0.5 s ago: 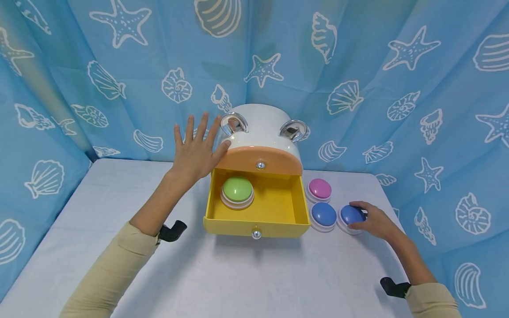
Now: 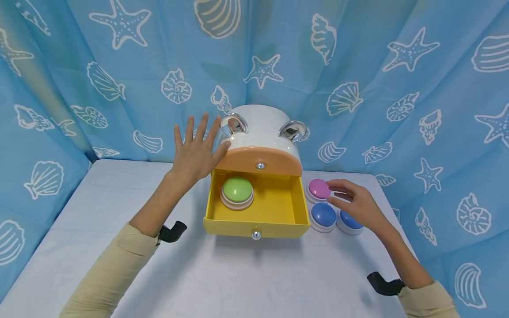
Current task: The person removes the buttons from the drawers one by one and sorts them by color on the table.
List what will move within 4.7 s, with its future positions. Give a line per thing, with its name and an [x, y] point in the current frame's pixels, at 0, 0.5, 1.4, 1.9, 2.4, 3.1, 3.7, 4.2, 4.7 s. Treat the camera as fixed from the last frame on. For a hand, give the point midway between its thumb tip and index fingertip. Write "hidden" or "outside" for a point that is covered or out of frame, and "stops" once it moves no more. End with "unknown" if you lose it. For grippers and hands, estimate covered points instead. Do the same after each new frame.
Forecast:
green button: [237, 192] [237, 192] [236, 192] [238, 195] [239, 197] [250, 202] [280, 194] [319, 194] [339, 214]
right hand: [328, 190] [273, 184] [239, 188] [243, 190] [243, 193] [253, 199] [284, 190] [321, 190] [339, 210]

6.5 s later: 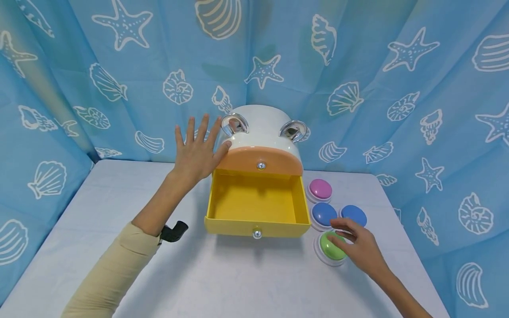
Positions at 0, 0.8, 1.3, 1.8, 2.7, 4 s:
yellow drawer: [258, 206] [258, 206] [258, 206] [257, 205] [257, 191] [257, 183]
right hand: [328, 226] [279, 242] [263, 237] [261, 232] [260, 205] [257, 202]

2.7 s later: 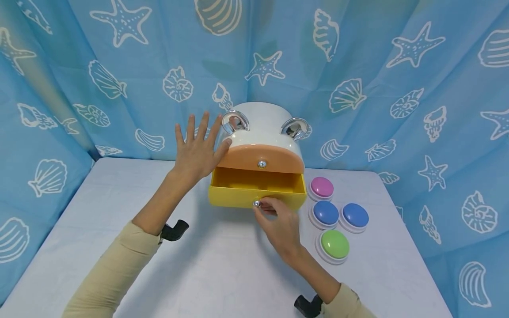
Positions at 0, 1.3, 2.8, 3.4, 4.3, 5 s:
gray-green drawer: hidden [253, 195] [254, 194] [254, 195] [255, 204] [255, 214]
right hand: [261, 203] [258, 200] [257, 197] [257, 198] [258, 216] [258, 235]

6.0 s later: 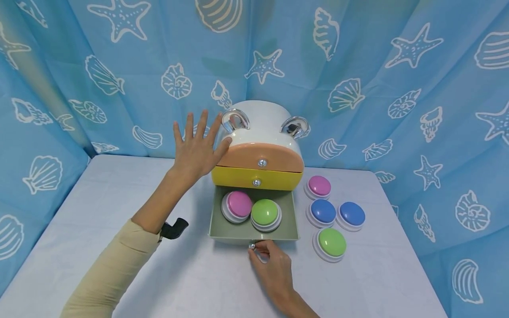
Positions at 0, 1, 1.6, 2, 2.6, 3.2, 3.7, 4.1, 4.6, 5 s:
green button: [265, 214] [265, 214] [262, 213] [262, 215] [270, 211] [307, 207] [354, 225] [364, 236] [366, 241] [365, 244]
right hand: [256, 245] [264, 217] [260, 208] [263, 212] [270, 209] [306, 204] [348, 219] [357, 230] [361, 235] [360, 237]

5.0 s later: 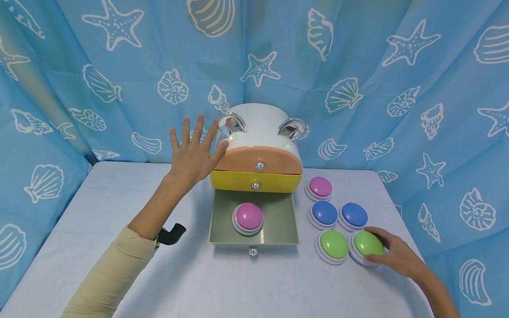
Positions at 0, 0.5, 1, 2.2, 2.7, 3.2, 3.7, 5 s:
pink button: [248, 217] [248, 217] [248, 217] [248, 217] [248, 217] [247, 218] [249, 218] [341, 182]
right hand: [362, 238] [361, 239] [359, 234] [273, 208] [259, 209] [251, 212] [253, 213] [340, 179]

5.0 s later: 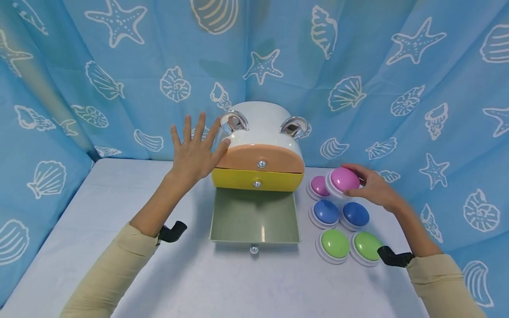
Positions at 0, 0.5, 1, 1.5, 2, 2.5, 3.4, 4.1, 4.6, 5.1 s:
gray-green drawer: [254, 219] [254, 219] [254, 219] [254, 219] [254, 219] [254, 219] [254, 219] [255, 217] [256, 211] [254, 203]
right hand: [342, 178] [349, 177] [349, 182] [347, 185] [347, 180] [334, 185] [263, 251] [258, 246] [259, 232] [257, 216]

